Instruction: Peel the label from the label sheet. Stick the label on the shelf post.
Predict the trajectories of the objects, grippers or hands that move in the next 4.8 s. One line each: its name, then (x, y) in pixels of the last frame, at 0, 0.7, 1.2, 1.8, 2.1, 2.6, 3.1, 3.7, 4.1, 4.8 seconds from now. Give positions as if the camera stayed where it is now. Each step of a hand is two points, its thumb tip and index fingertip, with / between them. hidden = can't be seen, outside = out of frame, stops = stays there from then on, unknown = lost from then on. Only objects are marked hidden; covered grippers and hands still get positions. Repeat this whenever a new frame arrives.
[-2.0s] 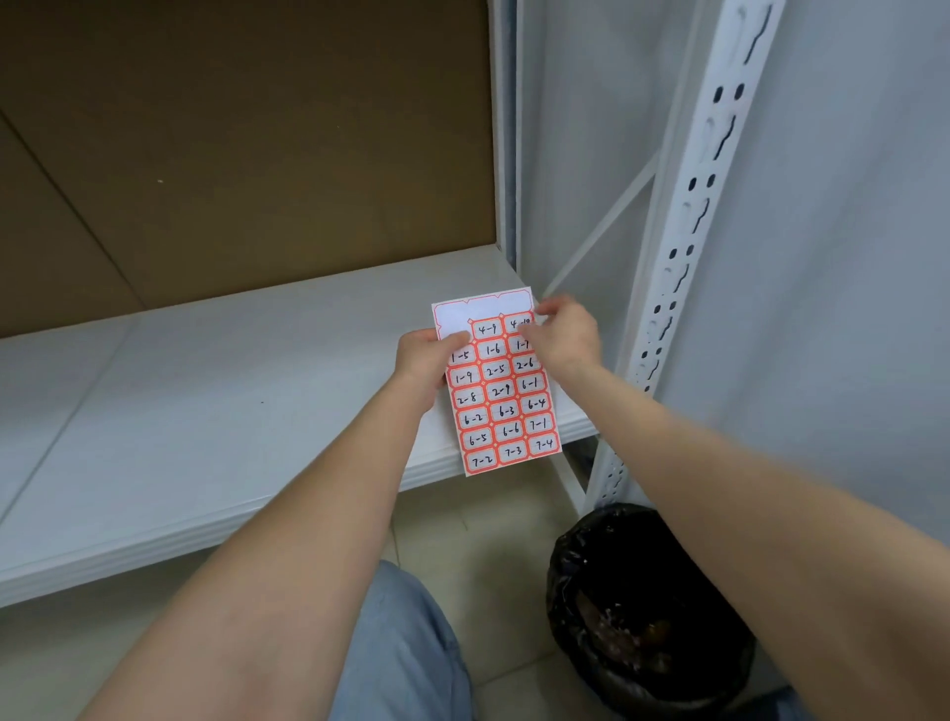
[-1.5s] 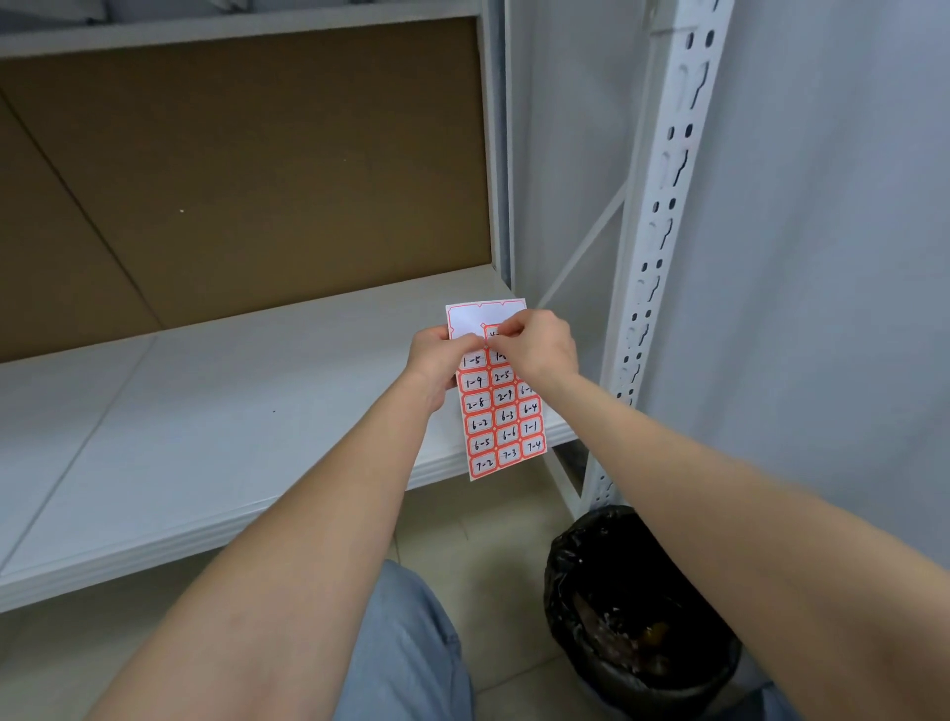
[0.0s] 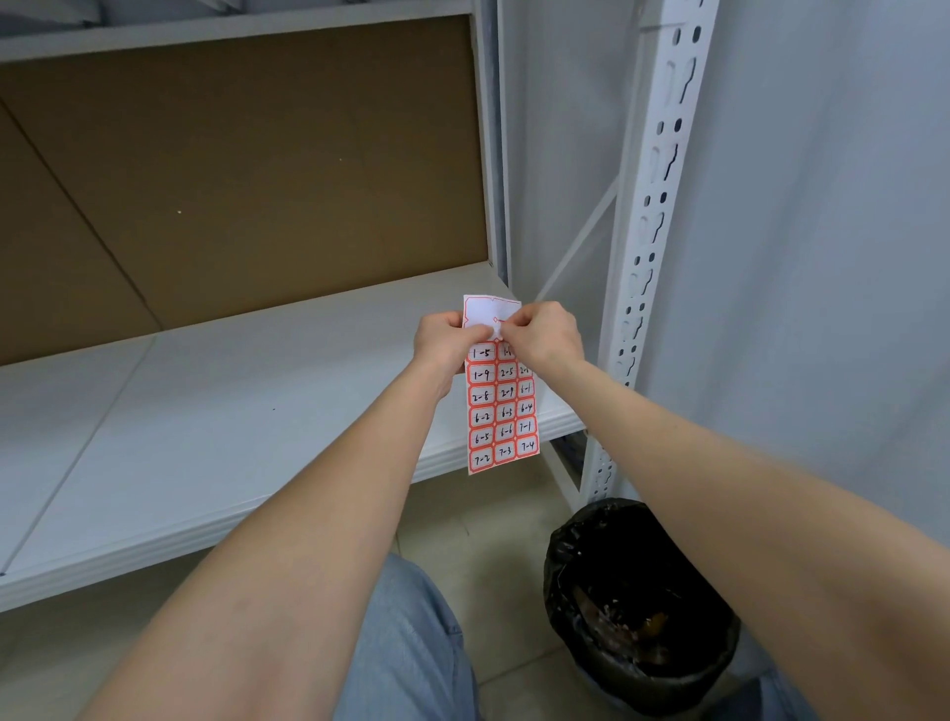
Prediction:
sheet of red-bordered labels: (500, 385) (503, 381) (504, 381) (531, 522) stops
red-bordered label marked 4-9: (500, 329) (510, 324) (516, 322) (514, 318) (524, 330) (526, 364) (535, 355) (564, 295) (656, 217) (697, 139)
left hand: (488, 326)/(481, 323) (471, 329)/(463, 326) (466, 332)/(459, 329) (468, 318)/(470, 312) (518, 365)/(523, 365) (526, 426)/(530, 389) (518, 346)/(524, 354) (551, 293)/(563, 287) (639, 215)/(665, 205) (644, 153)/(612, 121)
right hand: (506, 320)/(504, 328) (522, 319)/(518, 327) (530, 314)/(526, 322) (528, 316)/(522, 323) (537, 328)/(532, 338) (537, 370)/(528, 371) (553, 352)/(550, 362) (585, 293)/(591, 298) (665, 216)/(671, 221) (709, 139)/(719, 155)

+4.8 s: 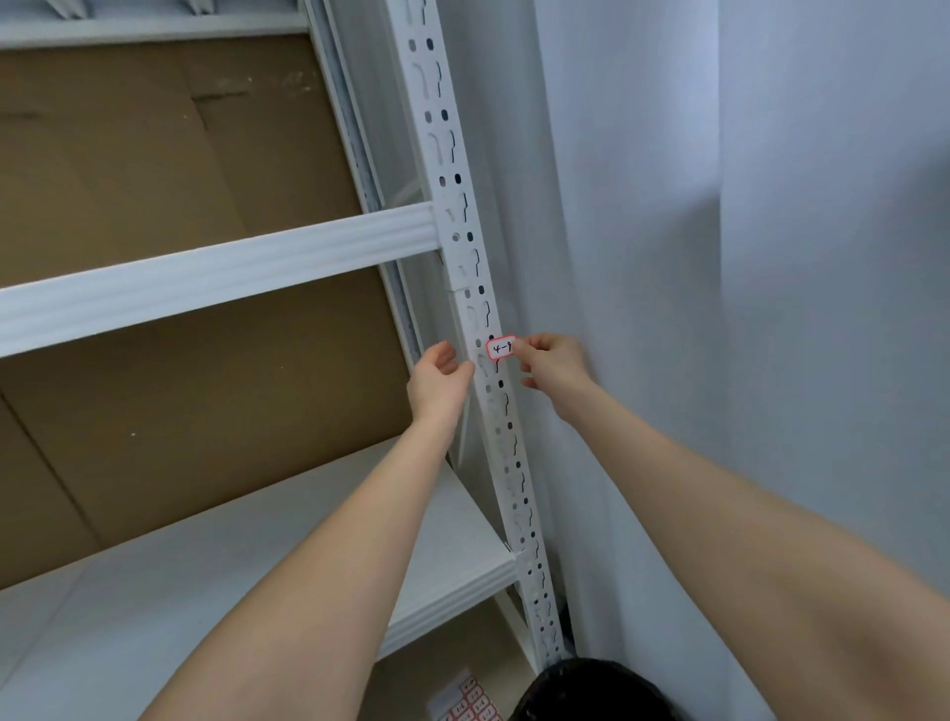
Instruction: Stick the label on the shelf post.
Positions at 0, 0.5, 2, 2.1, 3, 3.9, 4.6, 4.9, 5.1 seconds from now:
left hand: (468, 362)/(447, 340) (475, 342)/(457, 324) (476, 338)/(461, 327) (477, 340)/(461, 327) (479, 325)/(457, 328) (475, 327)/(459, 327) (481, 342)/(459, 327) (481, 338)/(457, 328) (482, 331)/(459, 328)
right hand: (513, 345)/(518, 357) (498, 336)/(500, 349) (496, 337)/(519, 333) (496, 339)/(506, 339) (491, 322)/(493, 339) (496, 320)/(496, 337) (490, 345)/(494, 340) (488, 342)/(493, 342) (485, 333)/(497, 342)

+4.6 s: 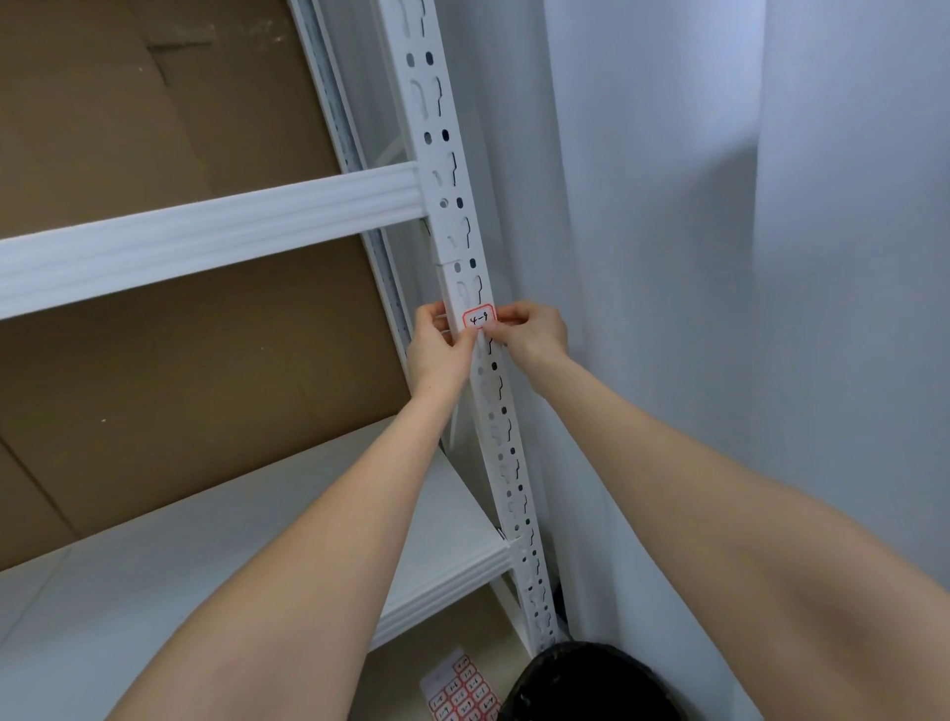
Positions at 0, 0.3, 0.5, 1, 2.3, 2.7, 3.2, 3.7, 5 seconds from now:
left hand: (473, 322)/(449, 306) (473, 318)/(448, 307) (474, 311)/(449, 307) (472, 306)/(449, 307) (464, 305)/(454, 310) (466, 317)/(460, 317) (473, 325)/(460, 313) (474, 316)/(461, 317) (471, 304)/(461, 311)
right hand: (483, 326)/(488, 321) (481, 323)/(486, 323) (478, 312)/(490, 322) (485, 304)/(494, 321) (491, 299)/(494, 319) (491, 313)/(491, 318) (484, 322)/(492, 320) (485, 311)/(496, 324) (480, 304)/(498, 326)

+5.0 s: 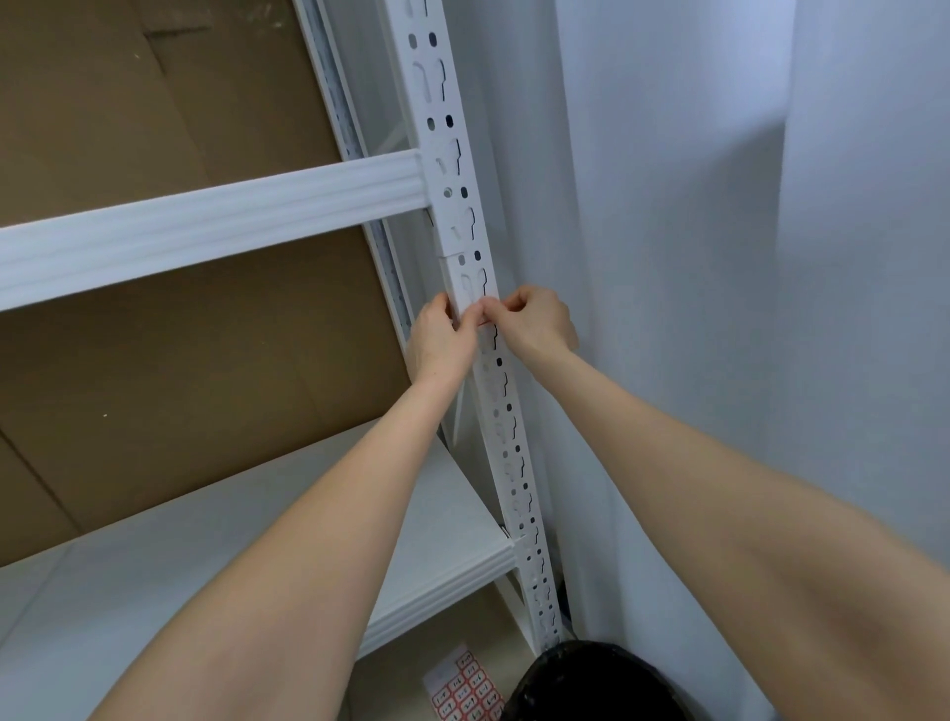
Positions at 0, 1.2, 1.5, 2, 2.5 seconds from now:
left hand: (475, 296)/(465, 303) (471, 307)/(464, 300) (479, 316)/(465, 301) (477, 299)/(463, 302) (472, 300)/(460, 306)
right hand: (485, 296)/(503, 318) (496, 307)/(497, 315) (487, 317)/(494, 315) (485, 299)/(498, 313) (494, 292)/(504, 320)

